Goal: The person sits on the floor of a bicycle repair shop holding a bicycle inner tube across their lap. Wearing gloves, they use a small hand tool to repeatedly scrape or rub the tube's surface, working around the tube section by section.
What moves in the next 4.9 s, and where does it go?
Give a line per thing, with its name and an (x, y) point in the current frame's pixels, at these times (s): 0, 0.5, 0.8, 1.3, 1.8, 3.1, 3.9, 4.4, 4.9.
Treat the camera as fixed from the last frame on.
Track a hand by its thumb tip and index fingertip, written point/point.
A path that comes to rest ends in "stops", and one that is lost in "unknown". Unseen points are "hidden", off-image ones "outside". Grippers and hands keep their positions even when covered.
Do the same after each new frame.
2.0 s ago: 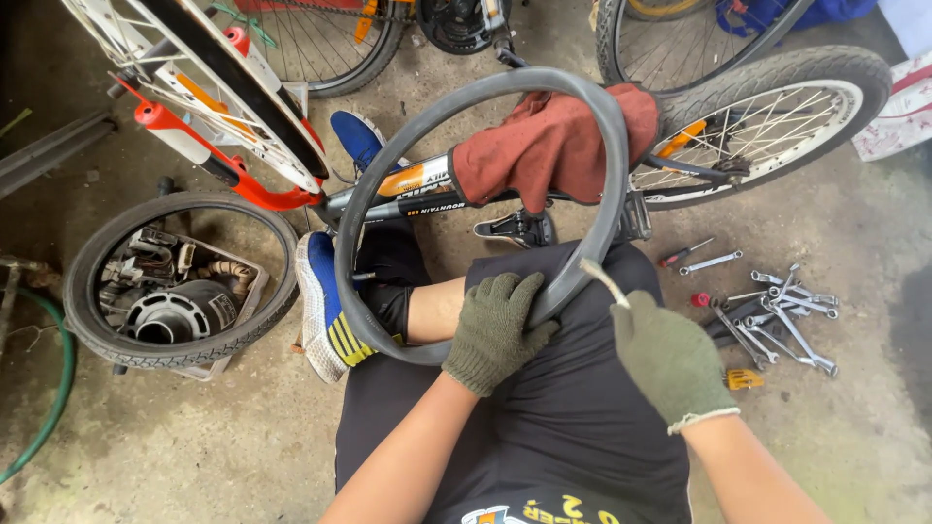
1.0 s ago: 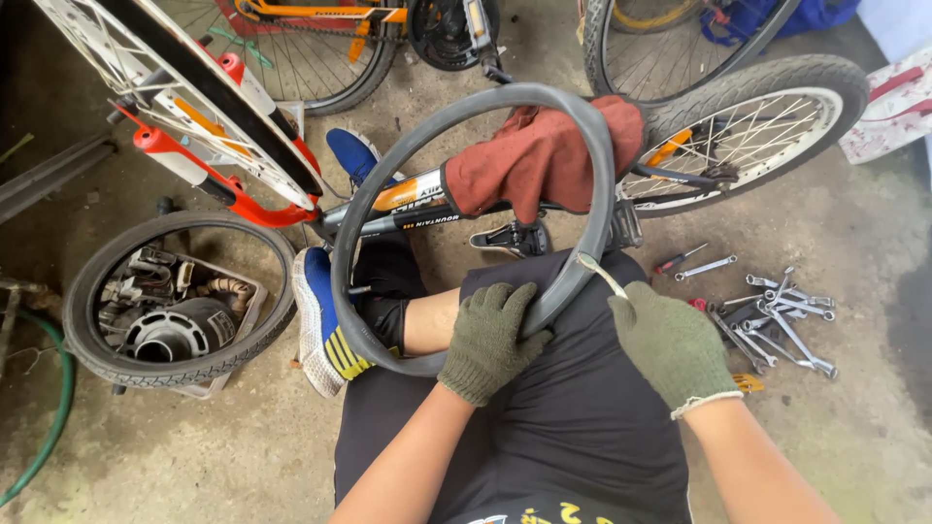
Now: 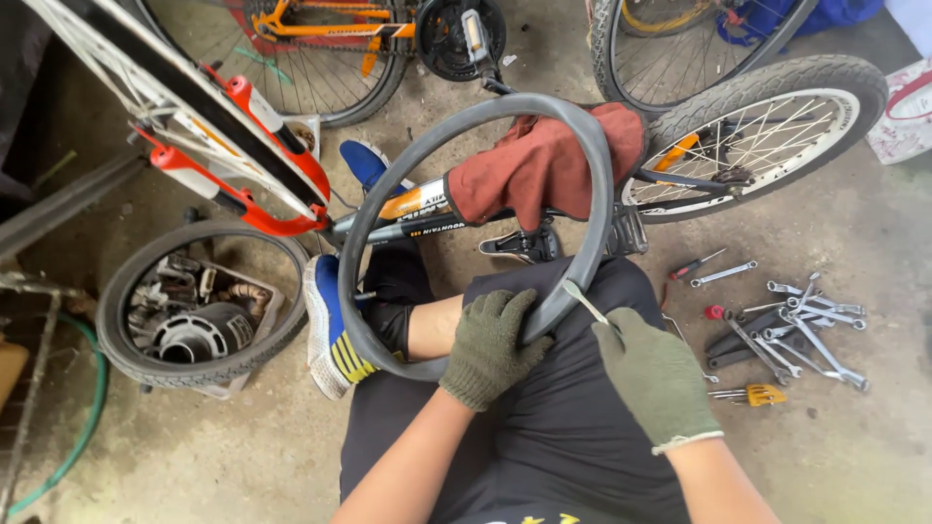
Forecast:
white and green toothbrush: (594, 311) (589, 298) (579, 314) (557, 325) (572, 320) (602, 294) (586, 306) (606, 286) (586, 305)
right hand: (600, 337)/(616, 332) (599, 325)/(613, 325) (586, 337)/(606, 345) (568, 348)/(582, 338) (580, 343)/(588, 325) (607, 321)/(619, 313) (593, 330)/(610, 326) (608, 313)/(627, 316) (596, 322)/(608, 325)

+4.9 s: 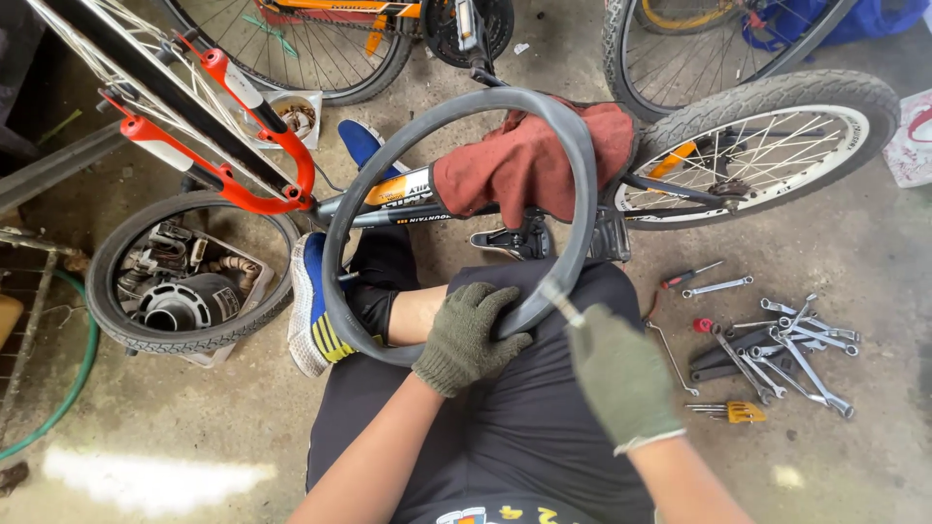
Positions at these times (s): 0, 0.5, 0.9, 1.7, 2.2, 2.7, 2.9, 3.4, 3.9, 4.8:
gray bicycle inner tube: (460, 226) (461, 225) (461, 227) (463, 231) (462, 225) (470, 229) (461, 227) (461, 235) (449, 242) (441, 243)
white and green toothbrush: (571, 311) (535, 336) (554, 322) (589, 304) (570, 316) (558, 343) (593, 302) (591, 305) (564, 321) (592, 322)
left hand: (525, 333)/(515, 289) (531, 341)/(518, 289) (529, 344)/(517, 289) (529, 348)/(514, 292) (535, 344)/(521, 289) (540, 347)/(530, 303) (535, 345)/(525, 300) (507, 353)/(501, 316) (528, 354)/(509, 302) (536, 361)/(513, 300)
right hand: (578, 330)/(591, 334) (550, 347)/(559, 348) (571, 339)/(583, 345) (589, 330)/(611, 333) (583, 337)/(597, 339) (572, 355)/(584, 355) (600, 327)/(613, 329) (594, 329)/(619, 334) (571, 344)/(584, 334) (592, 347)/(601, 326)

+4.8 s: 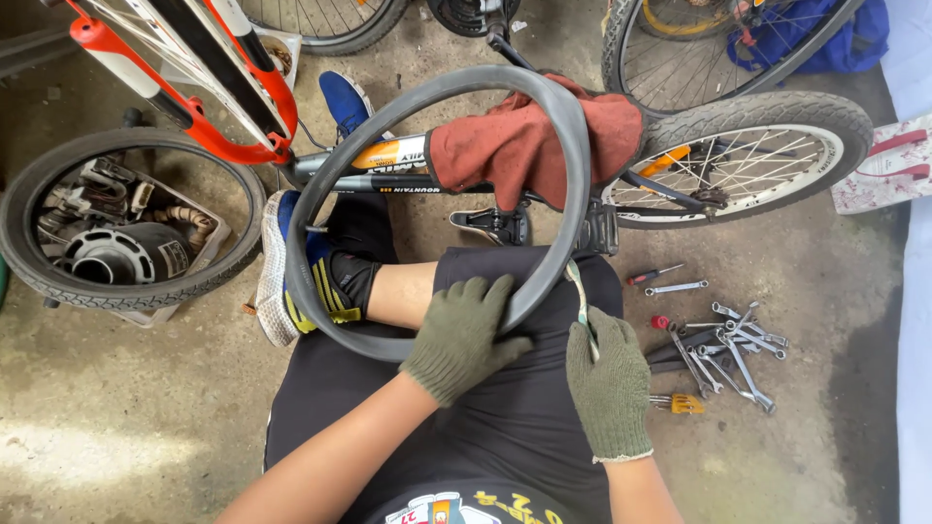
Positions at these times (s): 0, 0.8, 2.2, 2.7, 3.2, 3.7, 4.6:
white and green toothbrush: (582, 309) (538, 326) (577, 278) (584, 271) (572, 278) (566, 285) (574, 277)
left hand: (522, 343)/(506, 280) (531, 335)/(514, 306) (534, 336)/(527, 304) (532, 341)/(530, 305) (529, 339)/(529, 300) (527, 335)/(526, 292) (528, 337)/(527, 287)
right hand: (580, 333)/(590, 314) (549, 348)/(551, 331) (582, 305)/(586, 291) (589, 298)/(594, 282) (577, 302)/(580, 286) (574, 308)/(576, 293) (580, 304)/(582, 284)

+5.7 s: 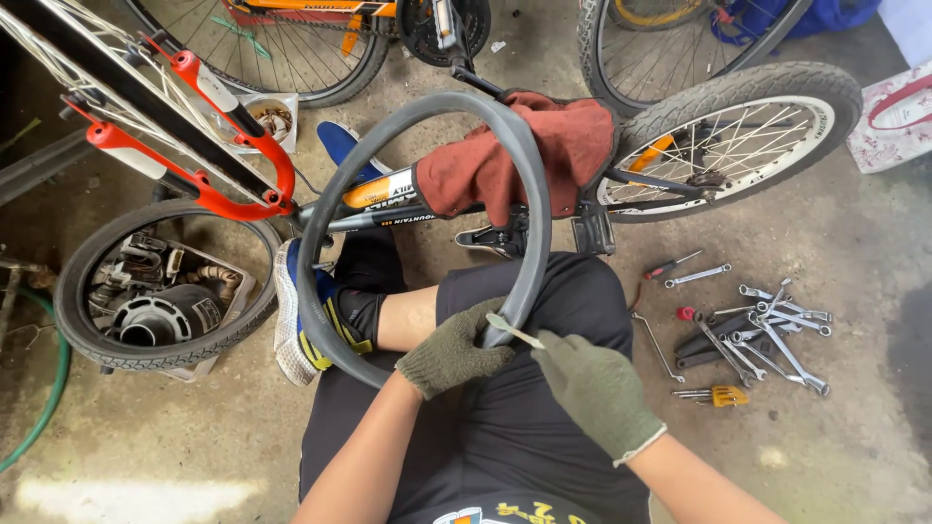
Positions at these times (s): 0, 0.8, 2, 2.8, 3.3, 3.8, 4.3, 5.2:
gray bicycle inner tube: (424, 242) (403, 254) (404, 271) (402, 283) (401, 297) (396, 297) (401, 296) (400, 316)
white and green toothbrush: (526, 338) (530, 336) (541, 343) (538, 317) (542, 308) (539, 304) (542, 288) (547, 329)
left hand: (502, 358)/(513, 305) (511, 362)/(494, 295) (527, 373)/(521, 314) (518, 354)/(517, 300) (519, 372)/(527, 318) (505, 377)/(514, 303) (515, 385)/(518, 298) (520, 362)/(525, 319)
right hand: (545, 351)/(548, 329) (548, 358)/(548, 330) (560, 356)/(560, 337) (555, 337)/(556, 323) (563, 335)/(558, 322) (555, 329)/(552, 322) (552, 308)/(555, 292) (564, 352)/(557, 342)

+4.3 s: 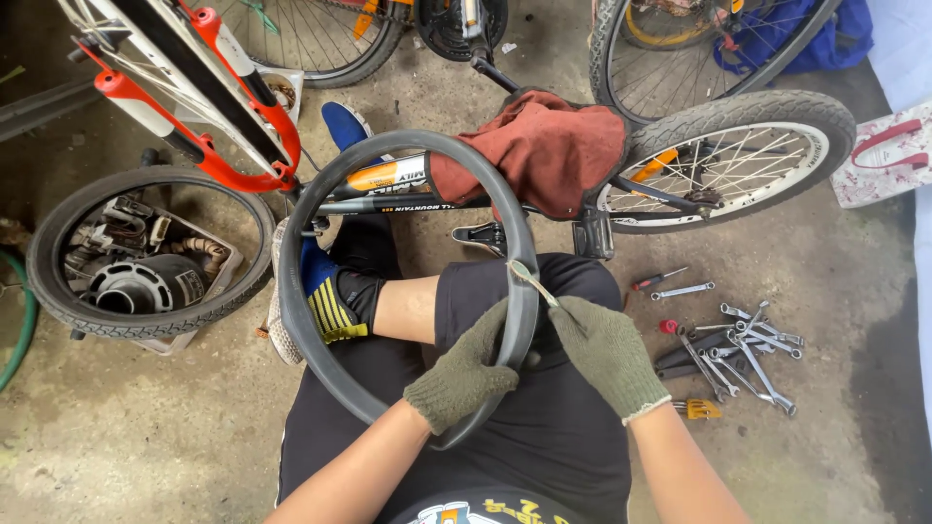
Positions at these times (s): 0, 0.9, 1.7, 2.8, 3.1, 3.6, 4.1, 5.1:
gray bicycle inner tube: (409, 288) (406, 308) (422, 335) (445, 330) (492, 240) (492, 238) (484, 227) (479, 226)
white and green toothbrush: (546, 294) (548, 335) (576, 315) (606, 296) (687, 287) (632, 277) (595, 343) (571, 343)
left hand: (516, 386)/(524, 301) (522, 364)/(529, 322) (526, 410)/(550, 338) (305, 268)/(292, 226) (328, 209)/(309, 171) (519, 324)/(509, 270) (508, 375)/(513, 337) (491, 368)/(499, 333)
right hand: (555, 314)/(558, 299) (563, 358)/(556, 348) (584, 337)/(585, 333) (576, 315)/(599, 299) (639, 301)/(651, 310) (609, 308)/(615, 294) (601, 376)/(607, 367) (585, 367)/(606, 385)

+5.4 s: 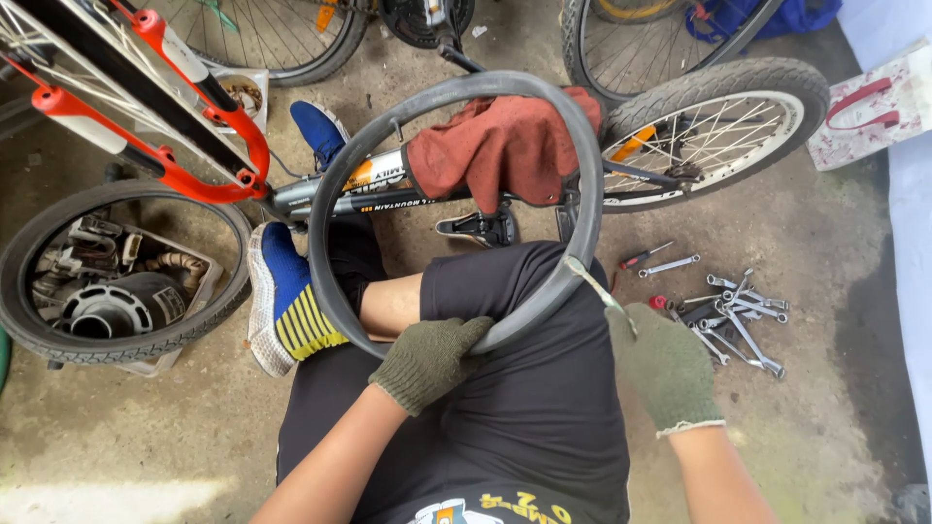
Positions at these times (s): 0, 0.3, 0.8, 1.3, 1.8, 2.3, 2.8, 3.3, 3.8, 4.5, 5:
white and green toothbrush: (603, 294) (571, 323) (553, 337) (563, 326) (554, 312) (586, 275) (588, 264) (555, 297) (561, 284) (600, 245) (575, 276)
left hand: (479, 356)/(484, 325) (471, 358)/(480, 326) (509, 359)/(504, 303) (436, 338)/(458, 297) (521, 320)/(508, 268) (519, 312)/(512, 274) (521, 314)/(512, 277) stops
right hand: (618, 328)/(618, 318) (587, 352)/(600, 359) (570, 354)/(596, 369) (575, 346)/(600, 363) (573, 333)/(591, 339) (589, 315)/(602, 319) (580, 321)/(598, 326) (584, 312)/(605, 321) (596, 304)/(607, 316) (604, 313)/(613, 318) (565, 333)/(589, 342)

